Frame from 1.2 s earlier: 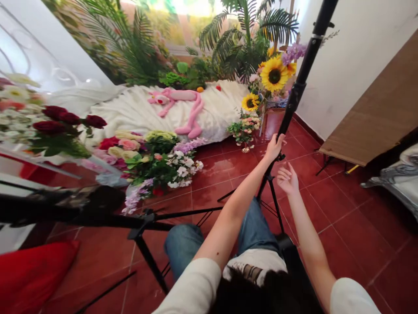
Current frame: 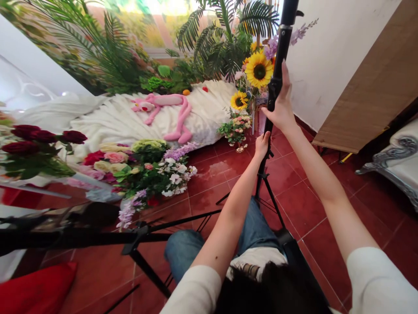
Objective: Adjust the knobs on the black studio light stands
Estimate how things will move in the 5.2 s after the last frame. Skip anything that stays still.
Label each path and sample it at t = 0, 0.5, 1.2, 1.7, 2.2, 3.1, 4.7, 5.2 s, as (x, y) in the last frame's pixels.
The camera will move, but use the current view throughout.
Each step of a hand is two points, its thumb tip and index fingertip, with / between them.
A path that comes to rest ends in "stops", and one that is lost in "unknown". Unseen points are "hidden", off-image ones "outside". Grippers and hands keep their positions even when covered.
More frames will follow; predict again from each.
black light stand with dome lamp: (59, 238) (59, 238) (59, 238) (59, 238) (59, 238) (59, 238) (59, 238) outside
black light stand with ZHEYU light: (270, 118) (266, 131) (267, 133) (267, 133) (268, 133) (268, 131) (252, 170) (252, 170)
left hand: (269, 129)/(271, 142) (253, 128)/(270, 137) (262, 135)/(268, 144) (261, 134)/(271, 144) (261, 134)/(270, 144) (261, 134)/(270, 144) (102, 264)/(117, 260) (71, 235)/(71, 234)
right hand: (262, 107)/(269, 82) (258, 126)/(263, 106) (269, 145)/(272, 129) (269, 154)/(271, 162) (272, 153)/(271, 158) (267, 154)/(274, 159) (184, 188)/(190, 195) (54, 218)/(79, 223)

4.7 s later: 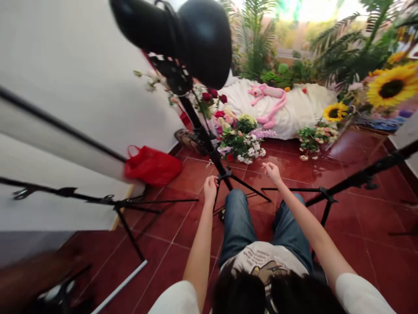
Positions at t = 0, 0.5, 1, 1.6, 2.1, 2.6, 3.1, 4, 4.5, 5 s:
black light stand with dome lamp: (201, 133) (202, 126) (202, 126) (202, 126) (202, 124) (203, 124) (194, 113) (191, 113) (195, 116) (195, 116)
left hand: (213, 177)/(218, 179) (215, 152)/(212, 151) (216, 153)/(211, 152) (215, 153)/(210, 152) (216, 153)/(212, 152) (215, 154)/(212, 152) (216, 153)/(211, 151) (209, 147)/(210, 145) stops
right hand: (268, 163)/(269, 170) (214, 139)/(219, 148) (216, 143)/(215, 142) (216, 151)/(213, 148) (214, 138)/(216, 145) unknown

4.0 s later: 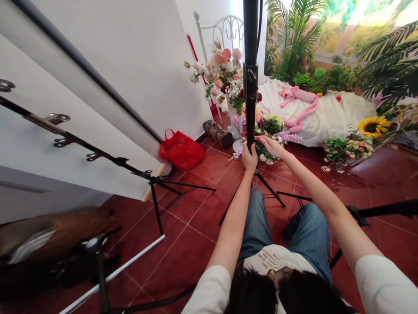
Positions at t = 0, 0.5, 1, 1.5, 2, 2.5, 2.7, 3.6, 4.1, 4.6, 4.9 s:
black light stand with dome lamp: (251, 109) (251, 112) (251, 112) (250, 110) (250, 112) (250, 110) (251, 115) (284, 156) stops
black light stand with ZHEYU light: (389, 209) (389, 209) (389, 209) (389, 209) (389, 209) (389, 209) (389, 209) outside outside outside outside
left hand: (253, 144)/(251, 141) (253, 144)/(251, 142) (253, 144)/(251, 141) (253, 144)/(251, 141) (253, 144)/(251, 141) (253, 143)/(250, 141) (252, 153)/(247, 148) (417, 202)/(412, 196) outside outside outside
right hand: (258, 137)/(254, 138) (254, 134)/(254, 134) (252, 140)/(255, 140) (259, 139)/(259, 139) (253, 135)/(262, 141) (274, 187)/(278, 192) (300, 202)/(300, 206) (399, 238)/(390, 244) outside outside outside

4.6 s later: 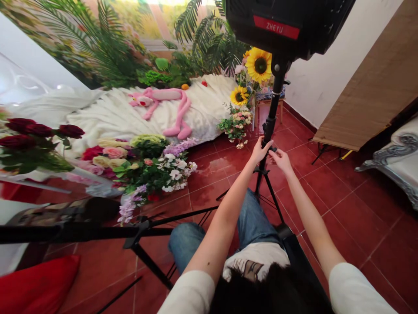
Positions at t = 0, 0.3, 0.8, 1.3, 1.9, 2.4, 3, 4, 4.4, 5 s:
black light stand with ZHEYU light: (269, 126) (270, 126) (270, 120) (270, 115) (272, 117) (272, 114) (271, 115) (272, 118) stops
right hand: (270, 150)/(271, 151) (281, 142)/(279, 140) (262, 129)/(266, 129) (264, 112)/(267, 108) (270, 111)/(270, 108) (270, 157)/(275, 153) (276, 150)/(269, 158) (273, 144)/(271, 160) stops

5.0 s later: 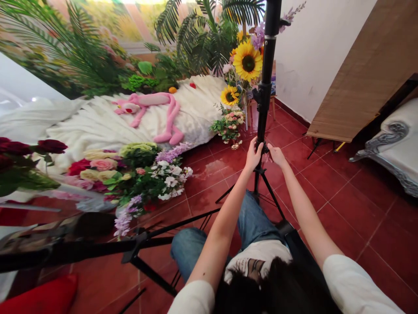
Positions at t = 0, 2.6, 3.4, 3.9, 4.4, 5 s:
black light stand with dome lamp: (69, 253) outside outside outside outside outside
black light stand with ZHEYU light: (263, 120) (206, 198) stops
left hand: (262, 145)/(259, 138) outside/(22, 241) outside/(21, 245) outside/(18, 243) outside/(44, 234) (9, 267)/(46, 244)
right hand: (267, 140)/(266, 157) (38, 241)/(65, 235) outside/(42, 241) unknown

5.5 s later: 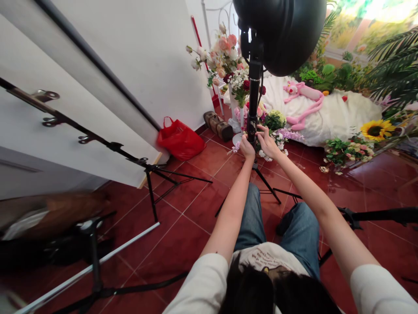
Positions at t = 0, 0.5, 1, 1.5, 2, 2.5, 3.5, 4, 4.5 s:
black light stand with dome lamp: (253, 109) (253, 108) (253, 108) (254, 106) (254, 106) (254, 108) (252, 139) stops
black light stand with ZHEYU light: (389, 215) (389, 215) (389, 215) (389, 215) (389, 215) (389, 215) (389, 215) outside outside
left hand: (242, 136)/(251, 136) (240, 136)/(248, 138) (241, 137)/(248, 138) (241, 137)/(248, 138) (241, 137)/(249, 138) (241, 137)/(248, 138) (298, 190)/(297, 190) outside outside
right hand: (257, 135)/(256, 127) (257, 126)/(261, 126) (252, 132)/(255, 130) (259, 130)/(257, 127) unknown

